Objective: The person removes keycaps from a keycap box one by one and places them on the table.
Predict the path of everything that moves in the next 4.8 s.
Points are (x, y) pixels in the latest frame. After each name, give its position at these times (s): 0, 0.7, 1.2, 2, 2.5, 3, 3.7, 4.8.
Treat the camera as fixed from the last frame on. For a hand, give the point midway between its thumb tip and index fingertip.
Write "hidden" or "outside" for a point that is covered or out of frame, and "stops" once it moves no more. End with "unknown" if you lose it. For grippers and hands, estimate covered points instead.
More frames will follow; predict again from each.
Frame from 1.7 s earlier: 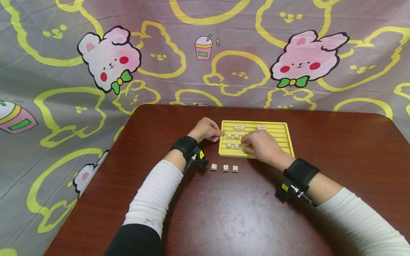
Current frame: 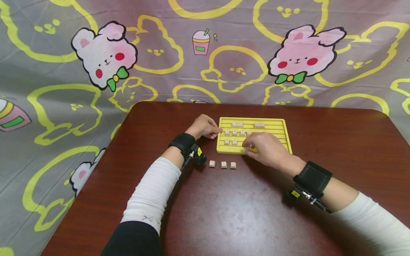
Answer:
small cream keycap: (247, 149) (247, 155) (247, 160) (246, 164) stops
right hand: (233, 149) (235, 155) (234, 159) (233, 163) (231, 164) (229, 164) (228, 162) (227, 142)

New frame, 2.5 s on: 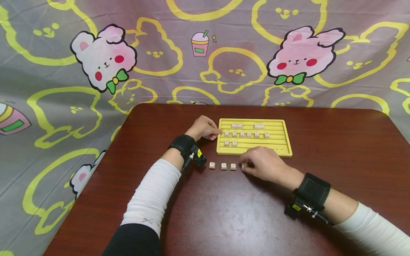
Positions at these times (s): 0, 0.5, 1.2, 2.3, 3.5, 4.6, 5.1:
right hand: (230, 165) (229, 166) (228, 164) (227, 144) stops

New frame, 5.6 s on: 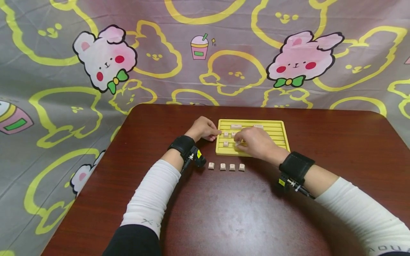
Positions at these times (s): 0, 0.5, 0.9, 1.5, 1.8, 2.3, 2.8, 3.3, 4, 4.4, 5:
small cream keycap: (238, 144) (240, 145) (242, 147) (245, 151) (247, 154) (249, 156) (249, 160) (251, 162) (252, 165) stops
right hand: (225, 144) (228, 146) (230, 148) (233, 152) (235, 154) (237, 157) (237, 160) (238, 163) (239, 165) stops

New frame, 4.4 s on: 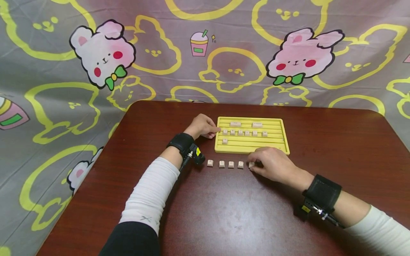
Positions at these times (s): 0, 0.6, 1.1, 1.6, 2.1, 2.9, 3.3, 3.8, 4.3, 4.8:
right hand: (239, 164) (237, 164) (237, 163) (235, 153) (223, 141) (217, 138) (214, 140) stops

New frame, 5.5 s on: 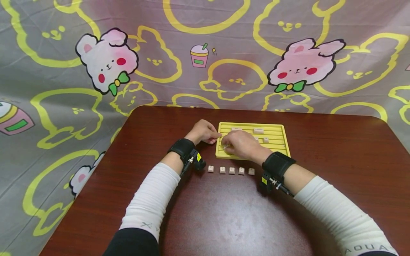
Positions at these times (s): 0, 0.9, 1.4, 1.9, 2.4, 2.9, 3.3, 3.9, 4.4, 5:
small cream keycap: (226, 146) (227, 147) (230, 148) (231, 148) (234, 149) (241, 151) (245, 155) (250, 161) (258, 165) (263, 170)
right hand: (214, 147) (217, 147) (219, 147) (220, 148) (222, 149) (228, 152) (232, 156) (237, 161) (244, 166) (249, 170)

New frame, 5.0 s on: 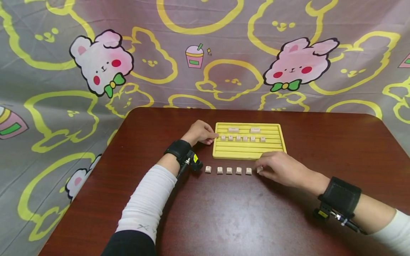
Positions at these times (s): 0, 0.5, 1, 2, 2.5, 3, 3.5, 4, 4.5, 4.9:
right hand: (246, 170) (246, 171) (246, 172) (245, 172) (245, 172) (249, 161) (252, 144) (250, 139) stops

